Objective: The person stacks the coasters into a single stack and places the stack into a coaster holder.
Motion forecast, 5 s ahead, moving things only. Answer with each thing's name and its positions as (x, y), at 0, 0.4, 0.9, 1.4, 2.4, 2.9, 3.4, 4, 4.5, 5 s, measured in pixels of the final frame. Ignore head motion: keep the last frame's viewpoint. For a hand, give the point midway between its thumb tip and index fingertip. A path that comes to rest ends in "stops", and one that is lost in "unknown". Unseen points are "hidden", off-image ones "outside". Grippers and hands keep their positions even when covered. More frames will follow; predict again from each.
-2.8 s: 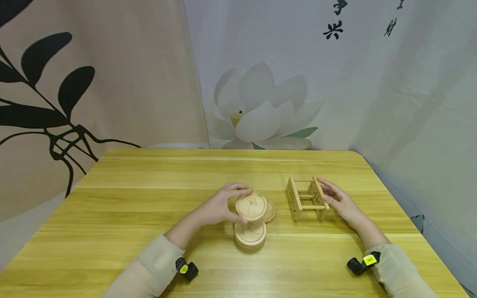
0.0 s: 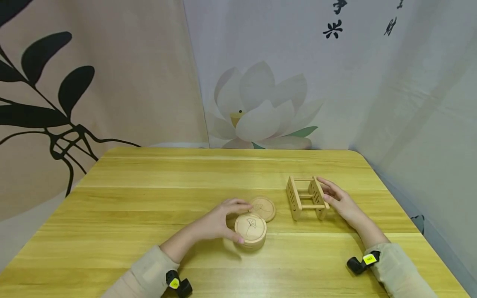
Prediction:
left hand: (245, 223) (243, 208) (244, 193) (248, 190) (253, 201) (255, 204) stops

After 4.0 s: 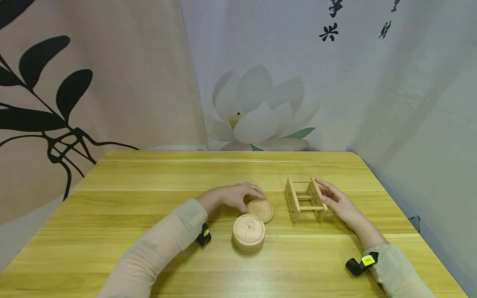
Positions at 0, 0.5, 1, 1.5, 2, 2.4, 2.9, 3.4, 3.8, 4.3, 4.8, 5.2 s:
round wooden coaster: (260, 210) (260, 210) (258, 208) (255, 203) (252, 198) (252, 194) (252, 195) (253, 201) (252, 206) (252, 214) (251, 221) (250, 224)
left hand: (254, 207) (255, 208) (254, 206) (250, 203) (247, 198) (245, 194) (247, 195) (247, 201) (245, 205) (245, 214) (245, 220) (244, 223)

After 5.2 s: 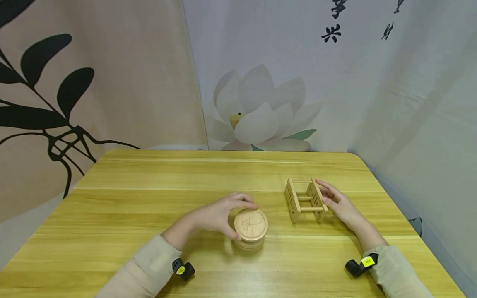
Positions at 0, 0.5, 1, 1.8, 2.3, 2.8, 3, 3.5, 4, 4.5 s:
left hand: (245, 223) (243, 225) (243, 226) (244, 227) (241, 222) (225, 209) (217, 203) (205, 199) (214, 212) (224, 225)

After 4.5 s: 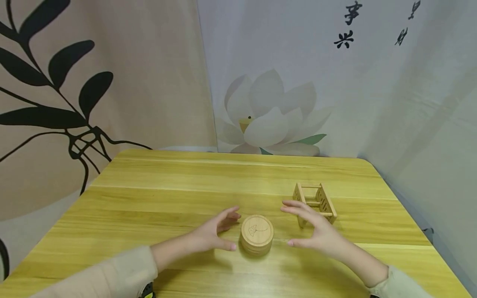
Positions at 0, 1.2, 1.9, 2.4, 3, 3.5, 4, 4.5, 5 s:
round wooden coaster: (257, 230) (257, 229) (257, 229) (257, 230) (259, 230) (260, 229) (262, 225) (266, 222) (271, 219)
stack of round wooden coasters: (257, 235) (257, 234) (257, 234) (257, 235) (258, 235) (260, 234) (261, 230) (262, 227) (265, 223)
left hand: (233, 225) (253, 231) (252, 232) (252, 233) (254, 233) (254, 233) (254, 228) (254, 220) (254, 212)
right hand: (279, 225) (257, 242) (254, 241) (255, 241) (255, 241) (257, 241) (258, 238) (260, 232) (264, 226)

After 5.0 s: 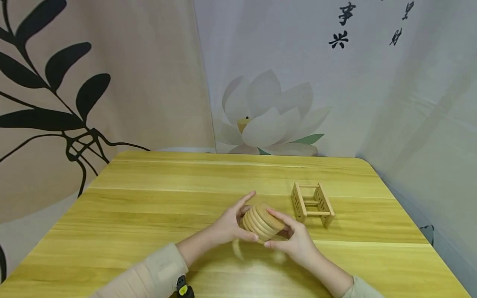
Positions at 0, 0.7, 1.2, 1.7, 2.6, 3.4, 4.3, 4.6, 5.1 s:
stack of round wooden coasters: (263, 223) (266, 212) (267, 212) (268, 217) (269, 221) (273, 222) (278, 220) (279, 219) (283, 219)
left hand: (252, 212) (259, 205) (263, 202) (265, 206) (265, 209) (271, 210) (277, 207) (277, 206) (283, 206)
right hand: (262, 226) (265, 218) (265, 218) (265, 223) (263, 223) (267, 222) (268, 221) (269, 220) (275, 219)

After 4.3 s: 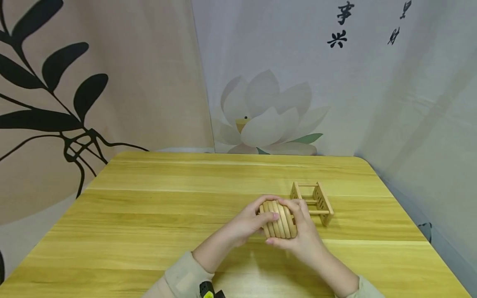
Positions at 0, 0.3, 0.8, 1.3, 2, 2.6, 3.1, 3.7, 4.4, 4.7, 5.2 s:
stack of round wooden coasters: (278, 219) (279, 218) (283, 218) (287, 213) (298, 205) (303, 195) (310, 185) (315, 181) (316, 184) stops
left hand: (277, 207) (277, 206) (282, 205) (286, 202) (298, 194) (303, 183) (310, 174) (315, 171) stops
right hand: (268, 220) (269, 220) (275, 219) (279, 210) (287, 206) (293, 194) (299, 185) (306, 182) stops

